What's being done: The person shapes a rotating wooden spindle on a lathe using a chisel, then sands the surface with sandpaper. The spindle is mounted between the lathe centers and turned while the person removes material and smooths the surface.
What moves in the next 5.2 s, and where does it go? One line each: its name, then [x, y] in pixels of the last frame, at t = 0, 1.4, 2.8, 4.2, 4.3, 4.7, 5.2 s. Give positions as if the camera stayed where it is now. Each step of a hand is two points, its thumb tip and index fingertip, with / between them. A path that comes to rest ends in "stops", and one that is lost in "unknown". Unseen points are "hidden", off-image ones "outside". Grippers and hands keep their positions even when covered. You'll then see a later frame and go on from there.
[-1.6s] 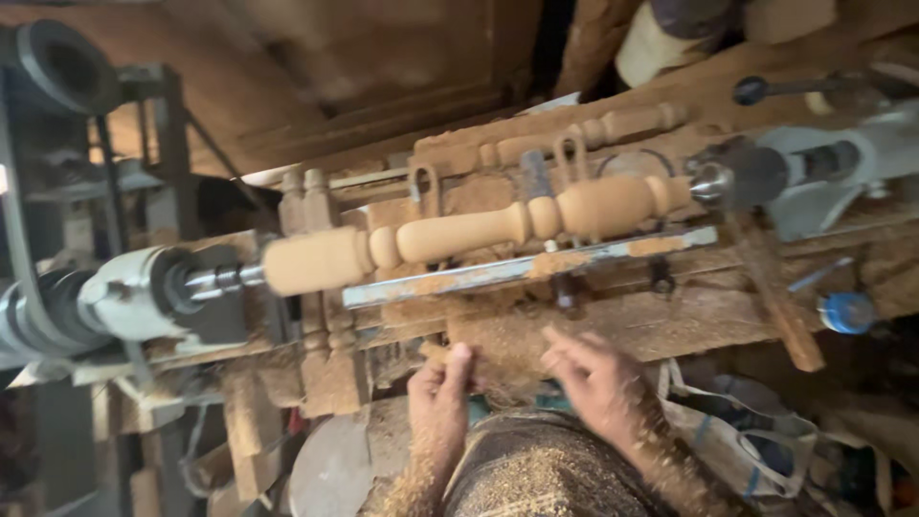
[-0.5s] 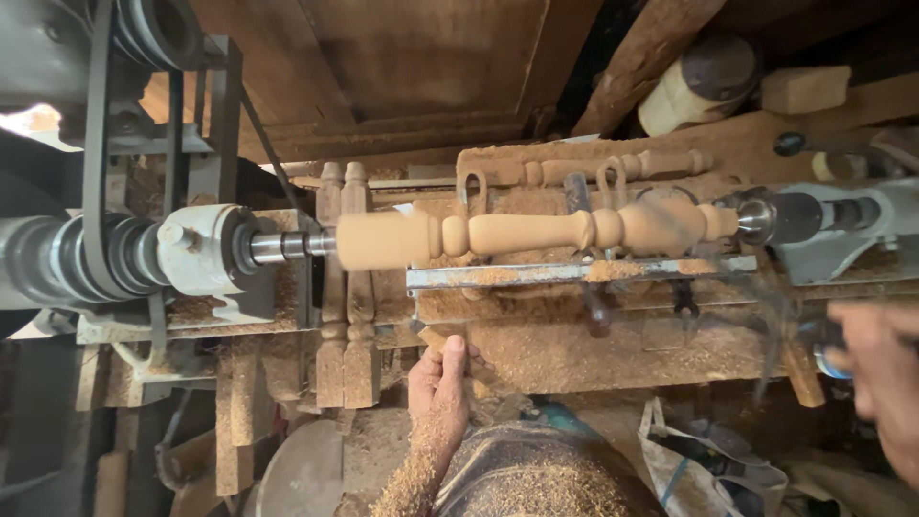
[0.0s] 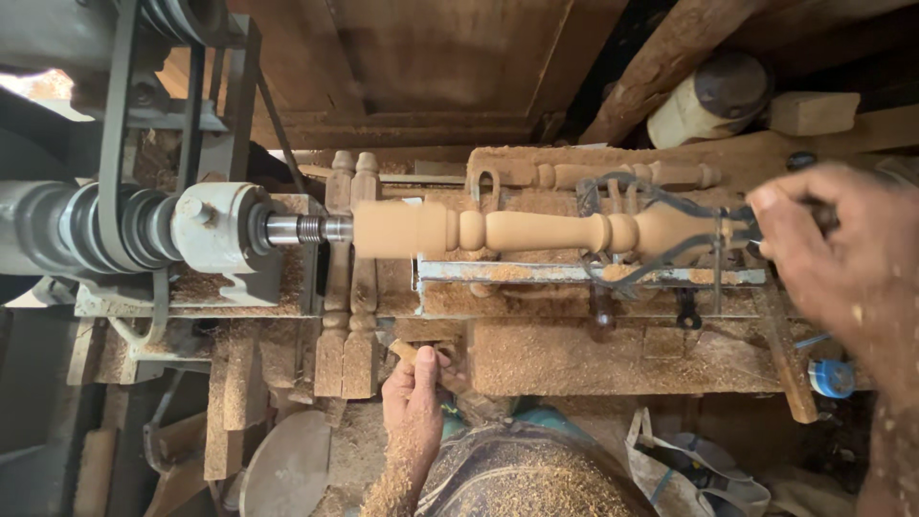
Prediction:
wood-handled chisel: [442, 372] [464, 313] [559, 327] [578, 329] [575, 328] [568, 328] [545, 324]
dark metal calipers: [682, 230] [543, 211] stops
left hand: [427, 351]/[447, 362] [428, 297]/[438, 291] [542, 295]/[554, 308] [569, 285]/[578, 310] [566, 284]/[576, 312] [549, 287]/[560, 309] [526, 288]/[534, 309]
right hand: [766, 195]/[765, 201] [576, 380]/[602, 342] [567, 351]/[565, 315] [579, 345]/[584, 312] [579, 345]/[582, 309] [572, 345]/[568, 311] [554, 346]/[548, 312]

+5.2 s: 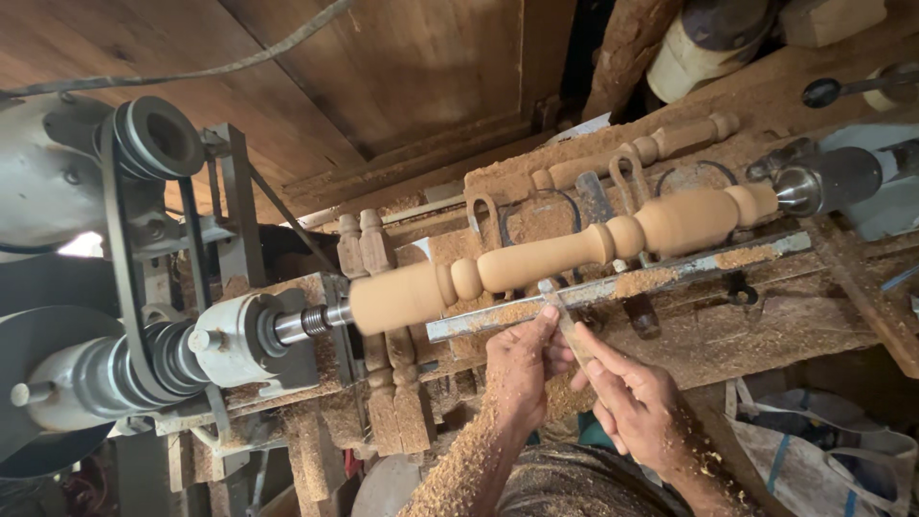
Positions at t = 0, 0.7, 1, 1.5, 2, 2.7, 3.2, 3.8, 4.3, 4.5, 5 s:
wood-handled chisel: [577, 345] [573, 347] [584, 344] [595, 340] [605, 342] [601, 340] [584, 342] [710, 410] hidden hidden hidden
left hand: [547, 312]/[563, 331] [542, 314]/[558, 331] [556, 308]/[571, 331] [569, 304]/[586, 324] [585, 299]/[598, 319] [572, 304]/[586, 322] [554, 308]/[570, 326] [457, 387]/[474, 401] [517, 403]/[524, 408] [575, 410]/[577, 410] [622, 390]/[610, 372]
right hand: [592, 369]/[577, 330] [585, 374]/[571, 329] [596, 368]/[584, 328] [604, 364]/[595, 325] [608, 365]/[609, 325] [612, 361]/[600, 323] [598, 366]/[585, 324] [712, 380]/[708, 382] [796, 305]/[799, 324] [831, 282]/[865, 327] [843, 321]/[827, 347]

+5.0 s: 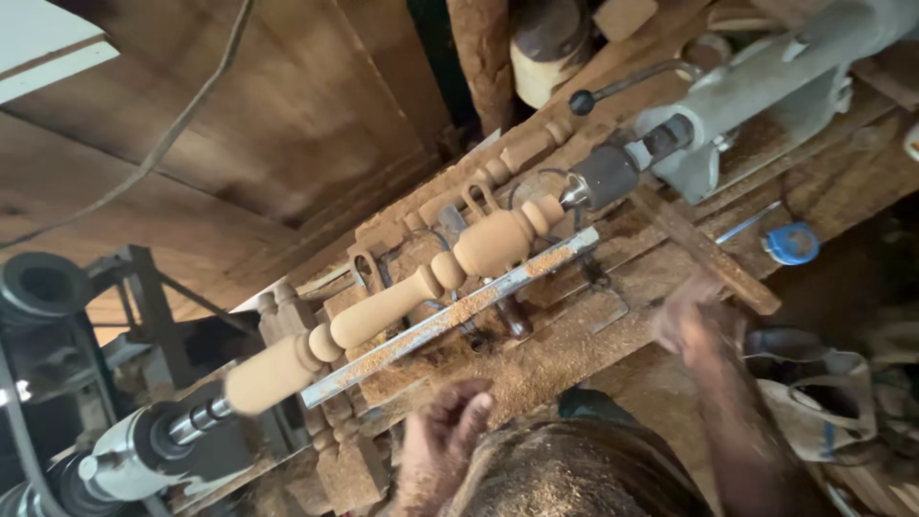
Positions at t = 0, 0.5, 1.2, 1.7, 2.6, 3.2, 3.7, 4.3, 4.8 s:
sandpaper strip: [675, 319] [646, 247] [525, 242] [524, 244] [557, 229] [552, 213] [537, 243] [533, 233] [545, 219]
left hand: [489, 402]/[487, 386] [578, 209]/[618, 166] [491, 242]/[517, 230] [491, 240]/[494, 233] [531, 198]/[531, 193] [537, 188]/[537, 175] [517, 234]/[528, 222] [498, 220]/[515, 209] [414, 226]/[449, 180]
right hand: [701, 278]/[706, 303] [659, 284]/[648, 276] [545, 266]/[526, 229] [559, 261]/[523, 231] [554, 235]/[576, 228] [552, 226]/[576, 222] [551, 266]/[547, 234] [546, 259]/[541, 228] [553, 236]/[570, 236]

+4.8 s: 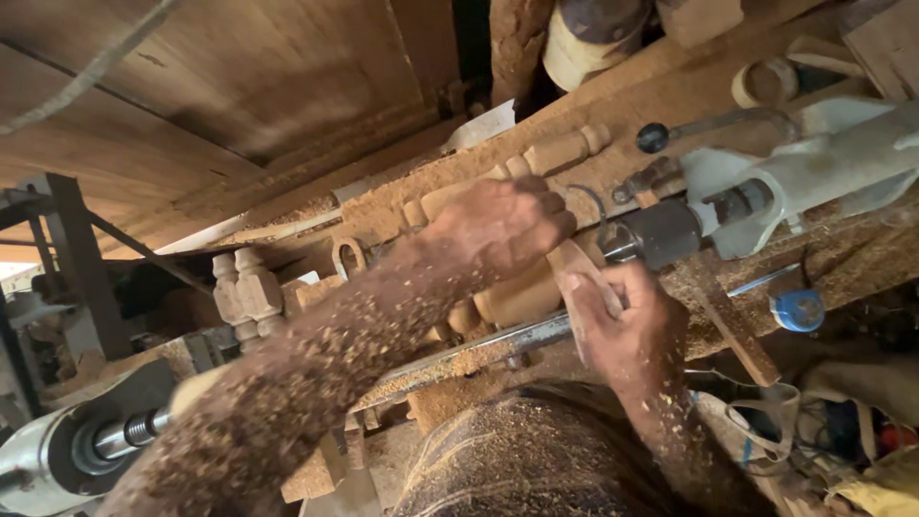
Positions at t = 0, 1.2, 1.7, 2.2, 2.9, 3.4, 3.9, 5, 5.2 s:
sandpaper strip: [580, 276] [603, 263] [607, 254] [598, 236] [618, 238] [590, 254] [588, 243] [598, 230] [576, 247]
left hand: [428, 261]/[486, 225] [583, 225]/[593, 213] [580, 231]/[589, 218] [562, 214]/[568, 197] [609, 234]/[598, 191] [578, 247]/[566, 206] [583, 251]/[560, 186] [568, 196]/[559, 167] [563, 226]/[544, 187]
right hand: [576, 282]/[595, 284] [596, 259]/[625, 272] [600, 265]/[622, 269] [604, 264]/[639, 272] [617, 259]/[646, 269] [585, 283]/[616, 292] [596, 262]/[626, 266] [589, 249]/[626, 242] [579, 265]/[610, 260]

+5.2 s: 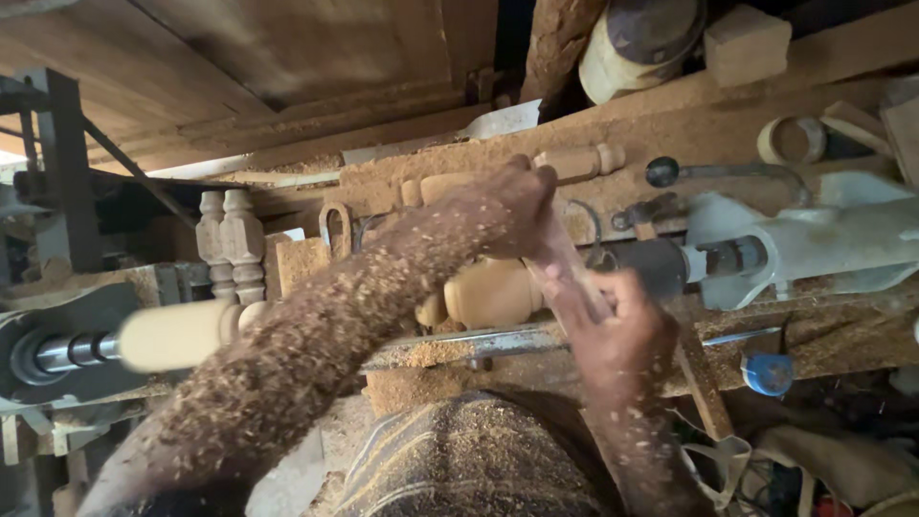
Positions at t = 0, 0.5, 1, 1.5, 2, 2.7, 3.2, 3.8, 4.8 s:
sandpaper strip: [563, 263] [606, 256] [576, 276] [608, 264] [461, 306] [445, 289] [461, 280] [495, 295] [489, 304]
left hand: [555, 239]/[546, 195] [593, 227]/[603, 176] [546, 235]/[532, 231] [588, 216]/[591, 190] [435, 269]/[467, 259] [426, 263]/[445, 251] [443, 244]/[455, 243] [491, 251]/[489, 232] [473, 261]/[475, 252]
right hand: [561, 282]/[593, 284] [594, 275]/[632, 273] [579, 297]/[591, 296] [600, 277]/[632, 281] [472, 348]/[464, 327] [465, 330]/[458, 304] [463, 317]/[459, 286] [491, 321]/[515, 336] [498, 321]/[515, 318]

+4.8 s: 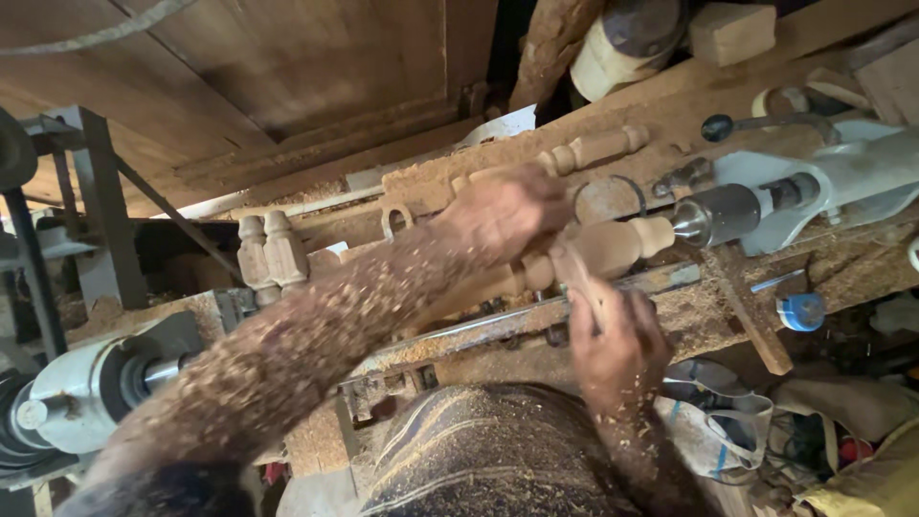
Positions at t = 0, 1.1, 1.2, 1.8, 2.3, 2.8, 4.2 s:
sandpaper strip: [574, 270] [539, 282] [539, 287] [508, 290] [552, 266] [509, 294] [538, 297]
left hand: [555, 232]/[559, 222] [520, 262]/[540, 251] [516, 264]/[535, 253] [492, 261]/[512, 251] [545, 232]/[536, 232] [484, 277]/[494, 266] [509, 268]/[531, 255]
right hand: [582, 286]/[598, 280] [556, 320]/[559, 289] [551, 322]/[548, 290] [532, 318]/[527, 293] [548, 288]/[567, 287] [528, 322]/[532, 286] [544, 327]/[553, 287]

